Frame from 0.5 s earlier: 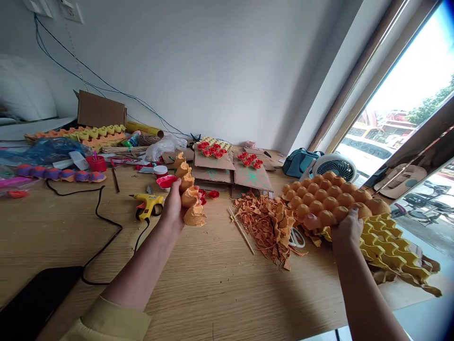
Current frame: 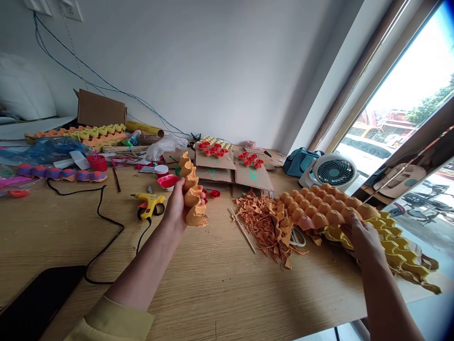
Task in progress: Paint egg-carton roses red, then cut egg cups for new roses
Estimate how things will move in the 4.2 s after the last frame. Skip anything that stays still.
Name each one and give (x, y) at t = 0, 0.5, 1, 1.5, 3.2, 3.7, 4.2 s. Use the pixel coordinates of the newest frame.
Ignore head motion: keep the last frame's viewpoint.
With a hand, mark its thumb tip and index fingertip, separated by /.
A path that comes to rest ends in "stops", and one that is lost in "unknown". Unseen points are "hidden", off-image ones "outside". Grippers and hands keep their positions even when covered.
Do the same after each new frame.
orange egg-carton strip: (192, 191) (199, 196) (207, 204) (230, 223) (241, 216) (241, 216) (244, 213)
left hand: (186, 179)/(196, 182) (194, 182)/(203, 186) (206, 191)/(212, 197) (232, 229)/(224, 216) (228, 236)/(223, 224) (230, 241)/(225, 227) (231, 253)/(233, 235)

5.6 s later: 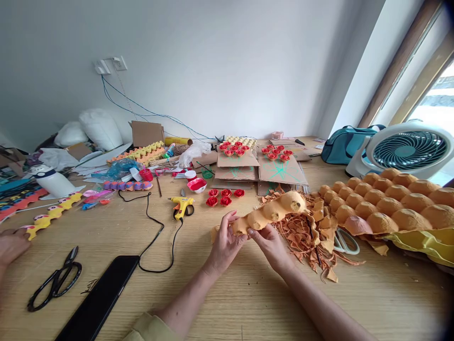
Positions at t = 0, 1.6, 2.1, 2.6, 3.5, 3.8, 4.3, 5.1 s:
orange egg-carton strip: (270, 212) (260, 227) (276, 221) (270, 223) (257, 227) (256, 228) (256, 231) (276, 218)
orange egg cup: hidden hidden (248, 253) (237, 239) (214, 229) stops
left hand: (247, 232)/(237, 214) (249, 242)/(242, 232) (256, 256)/(254, 244) (242, 236)/(243, 233) (249, 237)/(242, 220) (249, 237)/(243, 229) (249, 245)/(243, 234) (258, 254)/(260, 246)

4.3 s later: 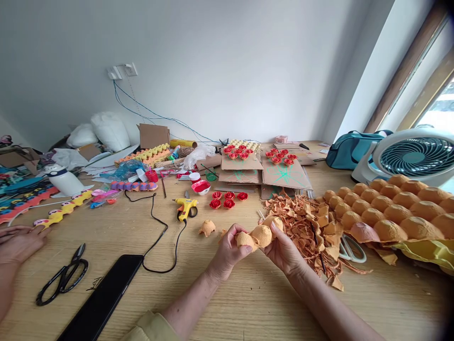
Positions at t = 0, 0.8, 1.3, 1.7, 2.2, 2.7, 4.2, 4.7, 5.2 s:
orange egg-carton strip: (260, 235) (280, 222) (262, 230) (259, 233) (252, 234) (251, 238) hidden hidden hidden
orange egg cup: hidden (255, 255) (246, 247) stops
orange egg cup: hidden hidden hidden hidden hidden hidden (241, 248) (228, 244) (221, 218)
orange egg cup: hidden hidden hidden hidden hidden hidden hidden (277, 241) (272, 218)
left hand: (253, 249)/(246, 237) (261, 258)/(264, 250) (247, 241)/(249, 227) (256, 249)/(250, 225) (249, 244)/(249, 228) (253, 244)/(249, 230) (243, 249)/(252, 237) (229, 235)/(240, 241) (215, 214)/(220, 208)
right hand: (270, 223)/(264, 221) (286, 213)/(276, 213) (260, 229)/(257, 223) (255, 233)/(260, 220) (262, 229)/(257, 221) (262, 226)/(254, 230) unknown

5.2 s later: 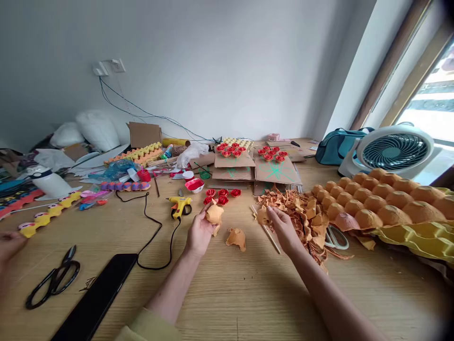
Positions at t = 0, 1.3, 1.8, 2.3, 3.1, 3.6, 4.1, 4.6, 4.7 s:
orange egg cup: (214, 214) hidden hidden (238, 216) stops
white-handled scissors: (333, 238) (333, 238) (333, 238) (333, 238) (341, 246) (397, 269) (283, 249) (259, 227) (260, 227)
left hand: (208, 211)/(213, 205) (242, 215)/(256, 214) (264, 232)/(266, 209) (240, 241)/(250, 231) (233, 235)/(243, 231) (231, 231)/(238, 227) (234, 243)/(245, 231) (235, 243)/(245, 229) (235, 239)/(240, 225)
right hand: (267, 207)/(266, 219) (240, 243)/(233, 223) unknown

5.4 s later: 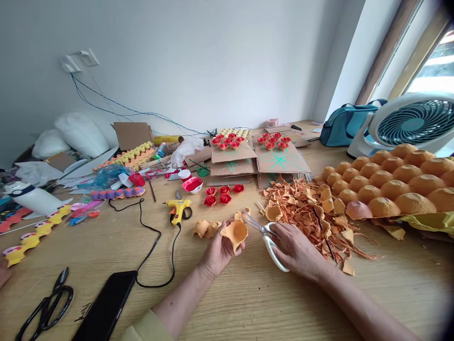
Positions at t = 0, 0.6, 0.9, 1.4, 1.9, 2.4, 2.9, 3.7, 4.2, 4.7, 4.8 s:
orange egg cup: (236, 232) (241, 230) (241, 227) (234, 228) (236, 227) (237, 226) (236, 224) (238, 223) (235, 223) (244, 229) (245, 230)
white-handled scissors: (268, 237) (269, 236) (270, 234) (265, 243) (262, 244) (262, 240) (264, 237) (272, 232) (269, 239) stops
left hand: (226, 221)/(235, 224) (241, 236)/(242, 224) (244, 236)/(239, 218) (237, 236)/(232, 219) (244, 238)/(236, 217) (233, 226)/(239, 216) (235, 228)/(232, 220) (241, 232)/(227, 210) (240, 233)/(228, 216) (246, 239)/(236, 222) (248, 241)/(237, 224)
right hand: (269, 244)/(269, 239) (270, 242)/(271, 239) (270, 241)/(271, 238) (267, 251)/(269, 253) (264, 252)/(271, 255) (264, 248)/(267, 244) (267, 245)/(269, 234) (272, 239)/(274, 238) (269, 244)/(277, 249) (267, 247)/(270, 247) (266, 248)/(270, 246)

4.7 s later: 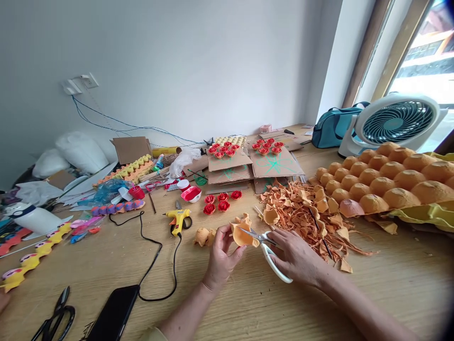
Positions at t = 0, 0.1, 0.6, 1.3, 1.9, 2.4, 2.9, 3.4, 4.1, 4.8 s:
left hand: (245, 244)/(235, 229) (247, 246)/(236, 230) (249, 251)/(239, 234) (247, 249)/(240, 235) (247, 250)/(240, 234) (240, 244)/(237, 229) (244, 250)/(242, 235) (242, 245)/(240, 230) (233, 238)/(237, 225) (238, 242)/(239, 234)
right hand: (266, 251)/(270, 251) (266, 252)/(269, 250) (265, 252)/(274, 254) (266, 251)/(275, 254) (266, 253)/(277, 257) (264, 253)/(277, 259) (263, 252)/(274, 257) stops

